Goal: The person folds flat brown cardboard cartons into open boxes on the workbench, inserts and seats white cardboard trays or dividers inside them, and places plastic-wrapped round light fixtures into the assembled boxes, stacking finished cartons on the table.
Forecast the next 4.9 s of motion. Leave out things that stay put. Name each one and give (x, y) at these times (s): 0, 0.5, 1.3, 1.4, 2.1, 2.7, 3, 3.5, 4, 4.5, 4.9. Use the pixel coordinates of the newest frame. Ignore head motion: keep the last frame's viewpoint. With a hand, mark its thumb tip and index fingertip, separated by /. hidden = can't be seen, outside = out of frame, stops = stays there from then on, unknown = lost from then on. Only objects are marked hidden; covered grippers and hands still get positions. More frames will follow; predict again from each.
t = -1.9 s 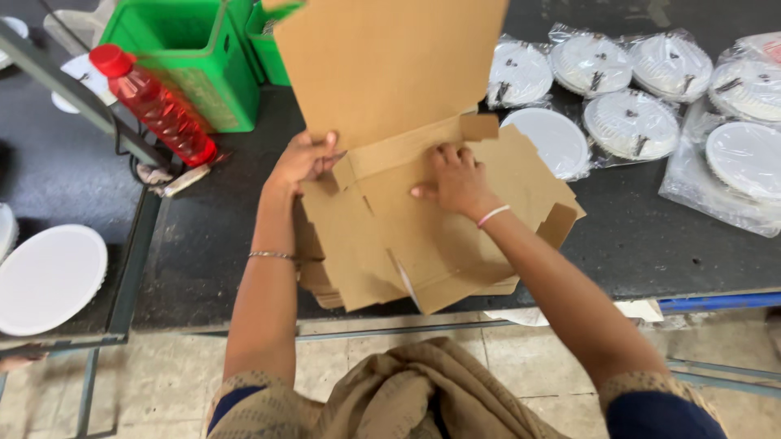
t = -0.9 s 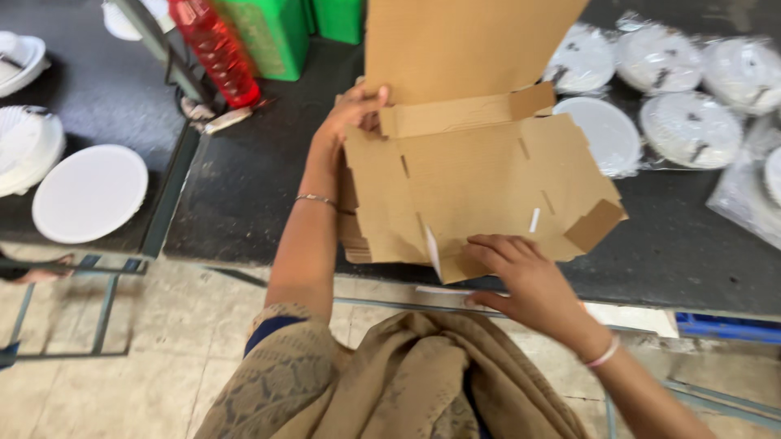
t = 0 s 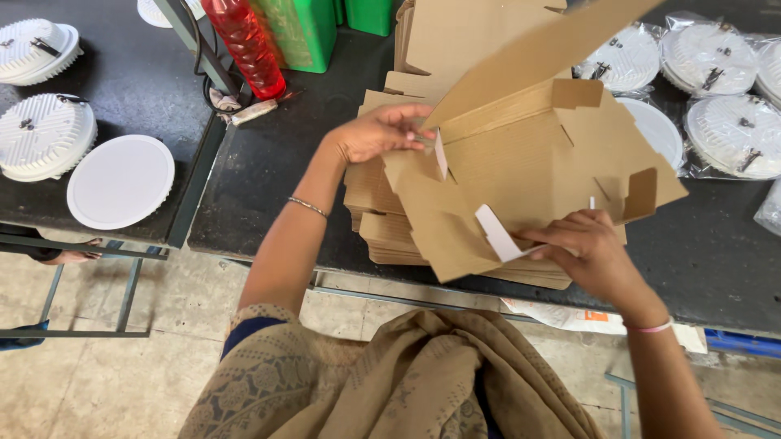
brown and white folding carton: (512, 165) (517, 171) (532, 162) (529, 151) (517, 142) (521, 141) (522, 140) (523, 134) (522, 136) (535, 137) (535, 135)
left hand: (409, 141)/(433, 114) (397, 169)/(447, 128) (432, 173)/(460, 107) (434, 175)/(453, 98) (423, 156)/(427, 75) (427, 126)/(433, 76) (405, 88)/(427, 75) (432, 90)/(443, 65) (463, 82)/(446, 64) (484, 83)/(427, 69) (459, 96)/(417, 61)
right hand: (534, 255)/(519, 235) (554, 261)/(551, 251) (548, 251)/(540, 239) (538, 252)/(526, 226) (486, 243)/(488, 193) (480, 234)/(484, 177) (479, 229)/(485, 169) (479, 228)/(474, 156) (488, 226)/(489, 153) (490, 205)/(505, 159) (473, 197)/(490, 172)

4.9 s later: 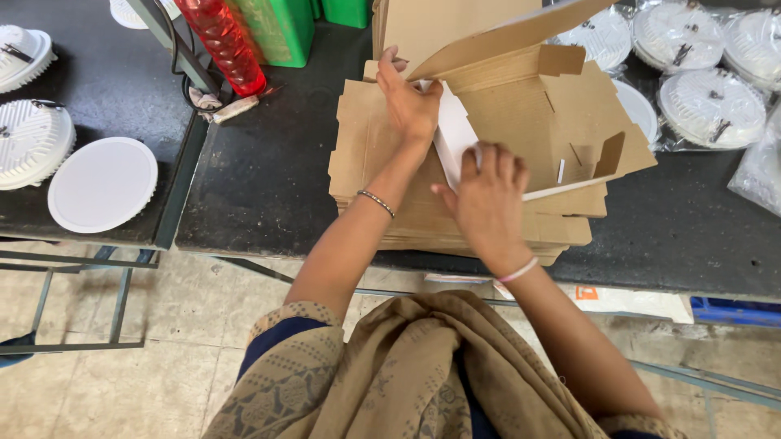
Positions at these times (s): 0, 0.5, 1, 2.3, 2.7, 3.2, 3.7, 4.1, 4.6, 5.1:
brown and white folding carton: (512, 116) (534, 114) (522, 117) (426, 112) (420, 115) (422, 109) (421, 109) (412, 106) (404, 109) (401, 121)
left hand: (437, 82)/(394, 50) (468, 188)/(474, 156) (484, 179)/(473, 162) (452, 174)/(442, 169) (452, 180)/(433, 189) (478, 199)/(447, 184) (468, 183)/(443, 185) (432, 155)/(413, 144) (447, 174)/(437, 160) (460, 167)/(436, 180)
right hand: (456, 180)/(471, 154) (517, 191)/(511, 177) (503, 195)/(511, 187) (557, 141)/(544, 130) (547, 159)/(536, 153) (530, 135)/(523, 126) (520, 127)/(509, 119) (488, 123)/(461, 103) (481, 164)/(464, 140) (466, 164)/(459, 155)

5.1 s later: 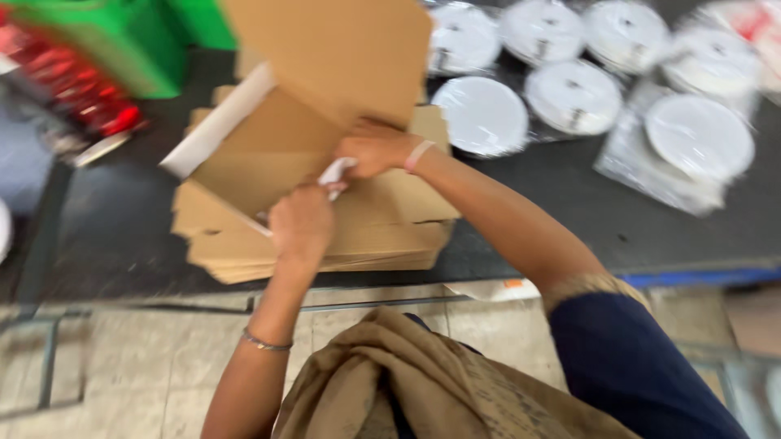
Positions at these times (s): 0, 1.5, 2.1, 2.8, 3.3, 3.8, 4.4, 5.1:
brown and white folding carton: (287, 140) (322, 139) (326, 123) (322, 115) (353, 142) (333, 112) (307, 65) (311, 62)
plastic-wrapped round white light fixture: (480, 116) (465, 70) (312, 152) (312, 152) hidden hidden hidden hidden
left hand: (334, 183)/(317, 197) (358, 197)/(357, 183) (180, 81)/(102, 47) (233, 99)/(200, 48) (304, 239)/(268, 168) (234, 152)/(176, 100) outside outside
right hand: (349, 177)/(344, 169) (534, 81)/(520, 51) (401, 64)/(407, 41) (389, 70)/(382, 44) (432, 189)/(407, 125) (422, 108)/(413, 66) outside outside

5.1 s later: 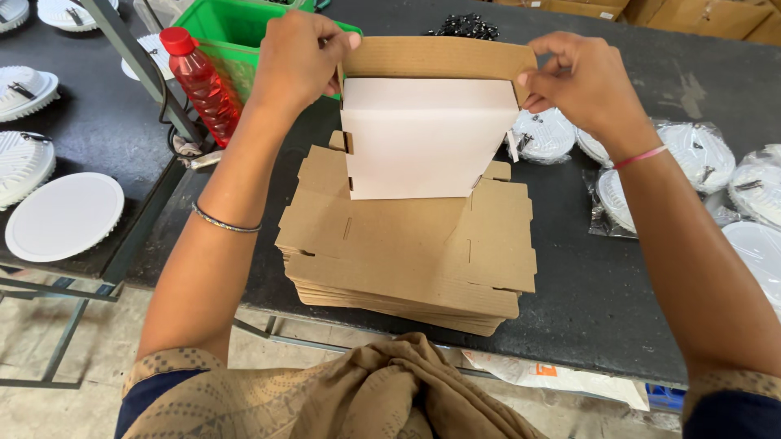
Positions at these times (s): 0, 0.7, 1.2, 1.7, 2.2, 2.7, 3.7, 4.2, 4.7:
brown and white folding carton: (425, 128) (433, 131) (431, 146) (427, 142) (480, 149) outside outside outside hidden
left hand: (356, 37)/(346, 50) (366, 53)/(355, 60) (364, 157)/(354, 107) (378, 139)/(356, 96) (436, 159)/(426, 102) (673, 349)/(751, 363) (467, 241)/(452, 215) (540, 249)/(544, 201) (277, 239)/(249, 226)
right hand: (524, 78)/(525, 58) (531, 99)/(534, 74) (509, 148)/(521, 114) (501, 148)/(523, 138) (588, 304)/(567, 300) outside/(759, 331) outside unknown

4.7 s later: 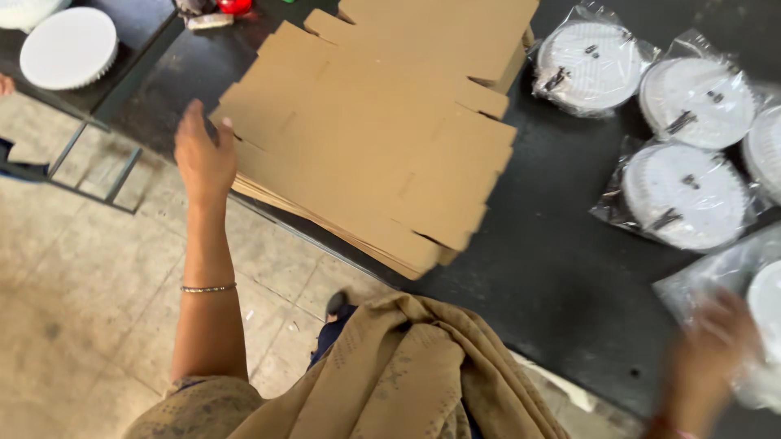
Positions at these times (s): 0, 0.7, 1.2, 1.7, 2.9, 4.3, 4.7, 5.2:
brown and white folding carton: (366, 122) (366, 122) (367, 124) (373, 116) (390, 119) (401, 134) (341, 114) (348, 117)
left hand: (232, 119)/(205, 97) (248, 124)/(240, 106) (249, 113)/(240, 93) (255, 94)/(240, 70) (355, 201)/(359, 156) outside/(387, 25) (183, 85)/(215, 103) (291, 191)/(304, 159)
right hand: (642, 278)/(659, 267) (454, 295)/(474, 296) (476, 233)/(507, 230) (492, 221)/(524, 214) (407, 170)/(418, 163) (520, 54)/(486, 86) (534, 257)/(496, 245) (315, 236)/(331, 214)

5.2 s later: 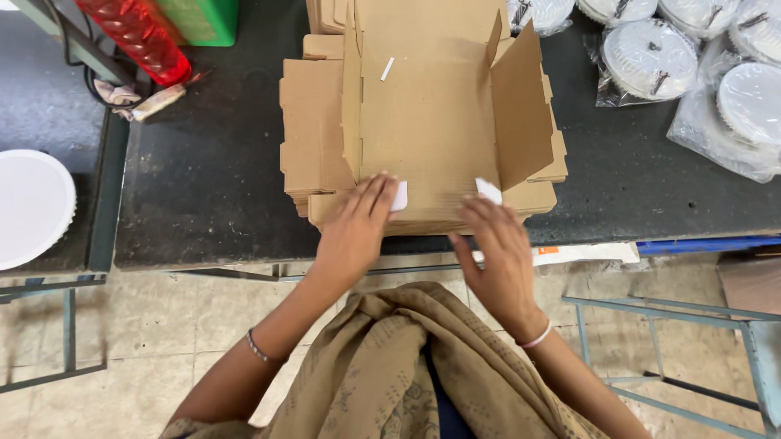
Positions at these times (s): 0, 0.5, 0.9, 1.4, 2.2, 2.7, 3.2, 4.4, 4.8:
brown and white folding carton: (427, 116) (439, 104) (437, 101) (434, 106) (425, 117) (429, 115) (438, 113) (451, 101) (418, 115)
left hand: (389, 215)/(390, 178) (285, 139)/(278, 110) outside/(366, 12) (356, 9)/(378, 22) (323, 18)/(361, 43) (352, 58)/(343, 36) (380, 79)/(342, 42) (420, 167)/(413, 151) (352, 91)/(364, 90)
right hand: (450, 237)/(458, 209) (473, 180)/(464, 172) (476, 185)/(466, 179) (468, 194)/(455, 185) (457, 189)/(446, 181) (453, 181)/(445, 172) (452, 179)/(446, 174) (441, 175)/(443, 163) (431, 180)/(422, 161)

